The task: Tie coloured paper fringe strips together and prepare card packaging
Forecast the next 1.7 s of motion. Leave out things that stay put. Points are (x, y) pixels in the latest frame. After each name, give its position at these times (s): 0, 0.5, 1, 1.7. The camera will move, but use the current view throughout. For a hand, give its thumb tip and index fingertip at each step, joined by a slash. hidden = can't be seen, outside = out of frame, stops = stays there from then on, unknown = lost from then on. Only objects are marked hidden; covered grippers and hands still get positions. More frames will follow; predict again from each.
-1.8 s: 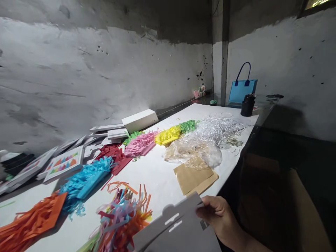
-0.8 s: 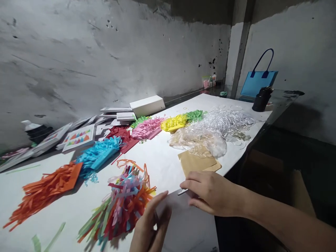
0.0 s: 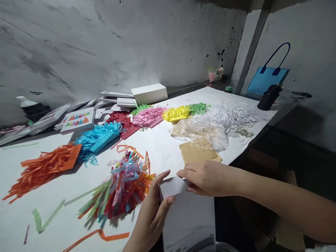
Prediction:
left hand: (169, 193)/(167, 174) (174, 192)/(172, 174) (173, 188)/(171, 173) (175, 186)/(174, 172)
right hand: (187, 188)/(180, 179) (189, 187)/(189, 181) (191, 186)/(188, 181) (191, 181)/(191, 178)

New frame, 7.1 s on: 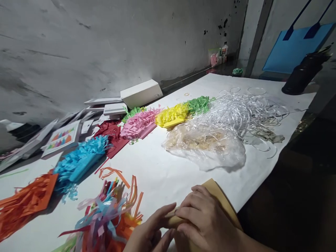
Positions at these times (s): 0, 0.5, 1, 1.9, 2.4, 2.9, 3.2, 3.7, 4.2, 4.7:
brown paper sheet: (202, 213) (202, 213) (200, 216) (191, 212) stops
right hand: (179, 224)/(174, 221) (183, 214)/(175, 222) (185, 224)/(181, 232) outside outside outside outside outside outside outside

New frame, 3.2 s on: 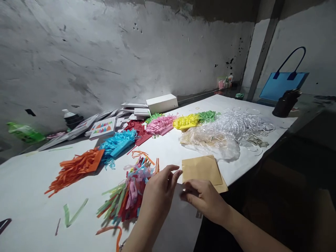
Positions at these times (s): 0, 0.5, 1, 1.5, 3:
white card packaging sleeve: (180, 219) (187, 220) (189, 230) (190, 228) (192, 230)
left hand: (180, 171)/(180, 171) (173, 192)/(180, 187) (177, 207)/(172, 193) (181, 208)/(175, 192) (186, 206)/(183, 194)
right hand: (181, 195)/(182, 196) (193, 207)/(188, 200) (197, 212)/(192, 208) (198, 207)/(195, 205) (197, 211)/(201, 210)

